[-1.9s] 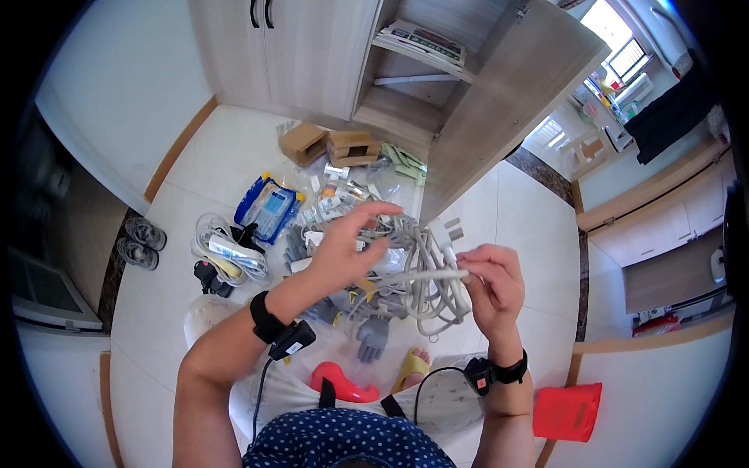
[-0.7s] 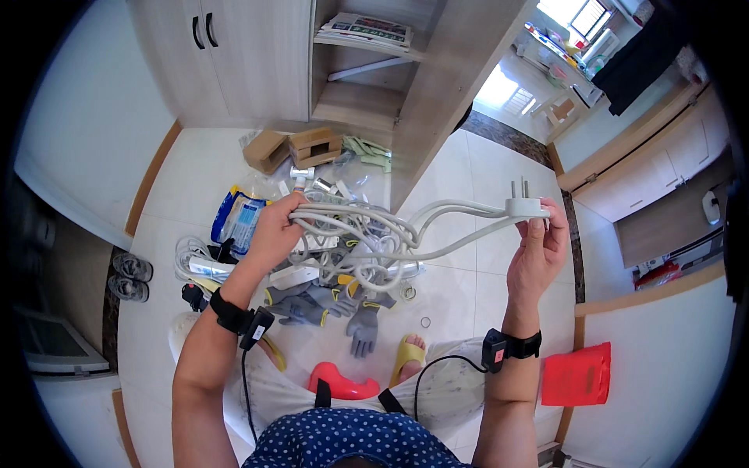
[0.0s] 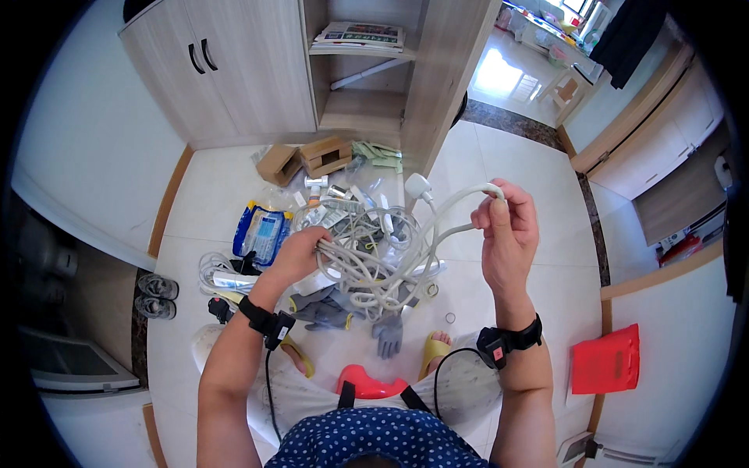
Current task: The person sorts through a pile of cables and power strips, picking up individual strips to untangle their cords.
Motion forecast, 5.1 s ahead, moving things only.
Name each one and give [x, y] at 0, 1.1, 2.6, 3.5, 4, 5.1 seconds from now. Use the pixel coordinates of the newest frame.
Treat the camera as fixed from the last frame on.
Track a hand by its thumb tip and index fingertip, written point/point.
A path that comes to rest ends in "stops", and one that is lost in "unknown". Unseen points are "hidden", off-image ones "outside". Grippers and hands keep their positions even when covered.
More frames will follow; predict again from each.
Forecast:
cream power strip with blue sockets and grey cord: [380, 255] [370, 242] [370, 242] [420, 246] [410, 262] [375, 248]
left hand: [327, 259]/[330, 240] [342, 224]/[344, 236] [322, 244]/[328, 238] [389, 279]/[394, 241] [411, 261]/[411, 244] [346, 197]/[363, 201]
right hand: [496, 202]/[492, 190] [436, 193]/[437, 178] [499, 183]/[478, 178] [479, 166]/[466, 130] [449, 171]/[438, 135] [404, 226]/[411, 232]

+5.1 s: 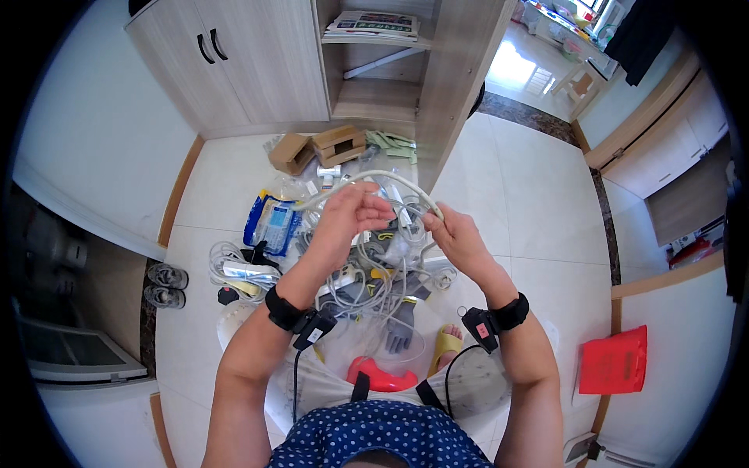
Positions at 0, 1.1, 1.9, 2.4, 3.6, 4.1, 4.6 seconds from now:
cream power strip with blue sockets and grey cord: [392, 240] [388, 253] [341, 274] [357, 279] [342, 234] [329, 237] [355, 226]
left hand: [364, 186]/[381, 191] [360, 265]/[360, 255] [299, 267]/[294, 254] [295, 271]/[289, 258] [342, 273]/[362, 219] [324, 282]/[367, 217] [358, 260]/[377, 203]
right hand: [422, 218]/[429, 224] [417, 201]/[426, 206] [313, 297]/[305, 291] [334, 290]/[329, 279] [368, 245]/[330, 235] [385, 232]/[374, 210] [415, 213]/[398, 202]

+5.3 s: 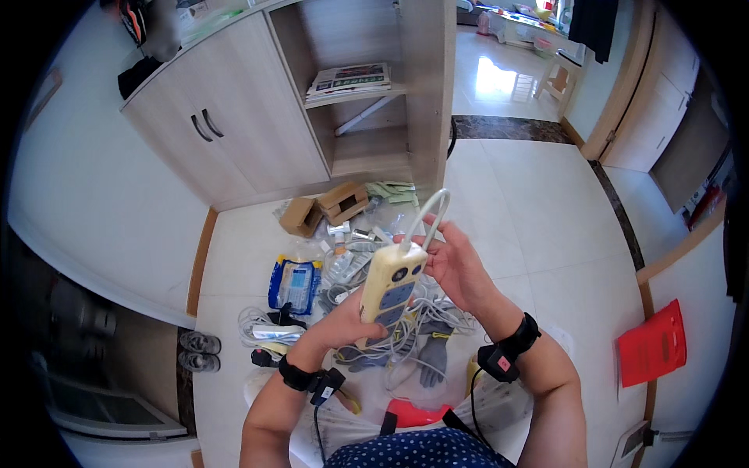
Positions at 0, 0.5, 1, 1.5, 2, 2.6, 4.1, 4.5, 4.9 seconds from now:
cream power strip with blue sockets and grey cord: [392, 287] [404, 297] [405, 306] [322, 257] [287, 243] [360, 269] [362, 307] [372, 302] [353, 286]
left hand: [388, 335]/[401, 284] [395, 345]/[407, 302] [401, 336]/[409, 305] [333, 281]/[347, 252] [307, 263]/[286, 244] [363, 266]/[371, 268] [361, 346]/[377, 309] [376, 339]/[385, 298] [365, 319]/[371, 282]
right hand: [442, 226]/[417, 221] [425, 248]/[421, 218] [424, 237]/[413, 220] [379, 319]/[374, 313] [390, 330]/[389, 324] [383, 308]/[384, 298] [429, 243]/[419, 259] [399, 266]/[388, 281] [388, 272]/[372, 272]

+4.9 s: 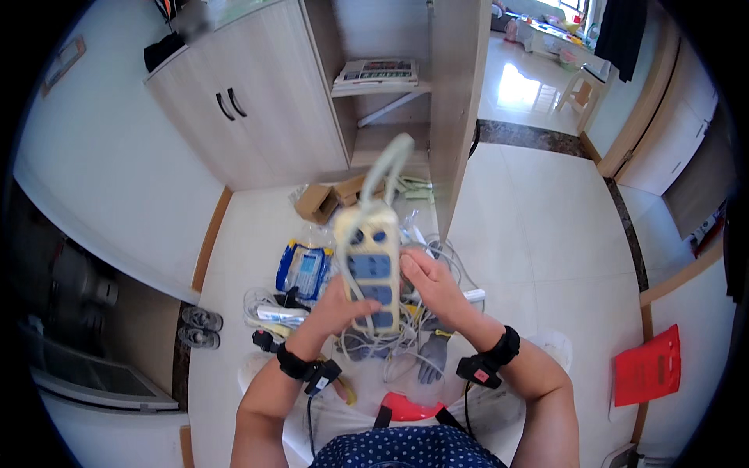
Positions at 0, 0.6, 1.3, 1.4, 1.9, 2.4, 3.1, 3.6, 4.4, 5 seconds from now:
cream power strip with blue sockets and grey cord: [370, 271] [303, 233] [348, 246] [330, 242] [382, 267] [395, 292] [315, 260] [359, 270] [388, 298] [395, 294]
left hand: [379, 304]/[388, 269] [319, 265]/[325, 226] [363, 259]/[351, 242] [350, 251]/[338, 240] [392, 280]/[376, 265] [399, 310]/[401, 281] [309, 286]/[339, 256] [358, 293]/[368, 267] [378, 328]/[396, 293] [389, 333]/[396, 284]
right hand: [405, 260]/[389, 260] [429, 266]/[427, 276] [432, 286]/[434, 283] [425, 298]/[427, 293] [417, 285]/[425, 272] [416, 271]/[431, 262] [447, 266]/[445, 261] [445, 263]/[442, 256] [449, 244]/[438, 259] [428, 258]/[423, 264]

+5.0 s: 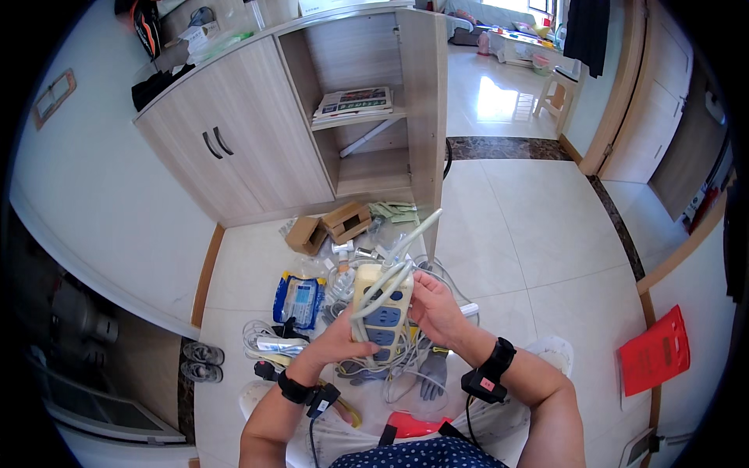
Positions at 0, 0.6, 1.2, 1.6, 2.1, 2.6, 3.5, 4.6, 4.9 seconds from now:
cream power strip with blue sockets and grey cord: [380, 314] [384, 317] [390, 317] [394, 322] [347, 282] [323, 266] [381, 315] stops
left hand: [378, 350]/[382, 304] [384, 356]/[391, 312] [384, 353]/[394, 311] [386, 357]/[396, 319] [357, 309]/[364, 278] [341, 289]/[325, 263] [388, 328]/[388, 299] [374, 340]/[393, 316] [373, 346]/[388, 313]
right hand: [408, 277]/[404, 283] [407, 280]/[396, 280] [410, 291]/[409, 268] [422, 279]/[414, 270] [394, 312]/[385, 304] [384, 360]/[379, 360] [414, 302]/[426, 288] [434, 257]/[433, 233] [443, 255]/[435, 238]

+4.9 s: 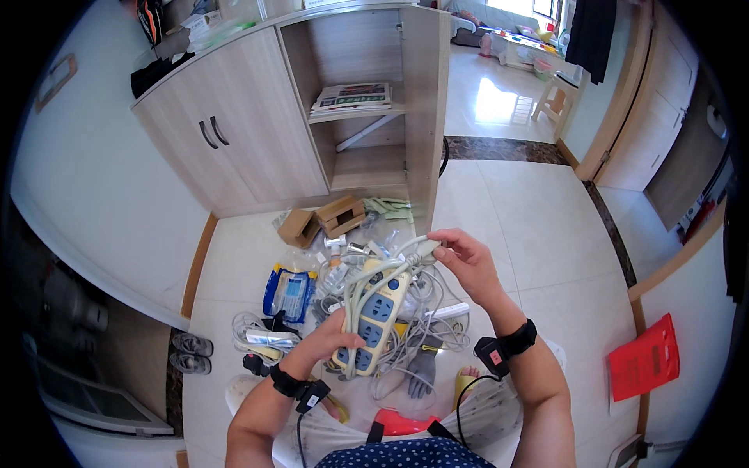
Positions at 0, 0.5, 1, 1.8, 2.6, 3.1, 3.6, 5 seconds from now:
cream power strip with blue sockets and grey cord: [372, 316] [370, 317] [374, 302] [386, 290] [382, 288] [394, 288] [371, 309] [382, 346]
left hand: [363, 342]/[379, 309] [365, 347]/[373, 308] [378, 329]/[370, 289] [407, 325]/[382, 285] [402, 314]/[369, 279] [401, 317]/[376, 279] [394, 336]/[374, 308] [390, 342]/[392, 340]
right hand: [437, 253]/[430, 235] [439, 265]/[437, 249] [420, 259]/[432, 235] [388, 287]/[410, 240] [379, 292]/[409, 252] [376, 294]/[416, 260] [365, 311]/[384, 284] [472, 343]/[472, 344]

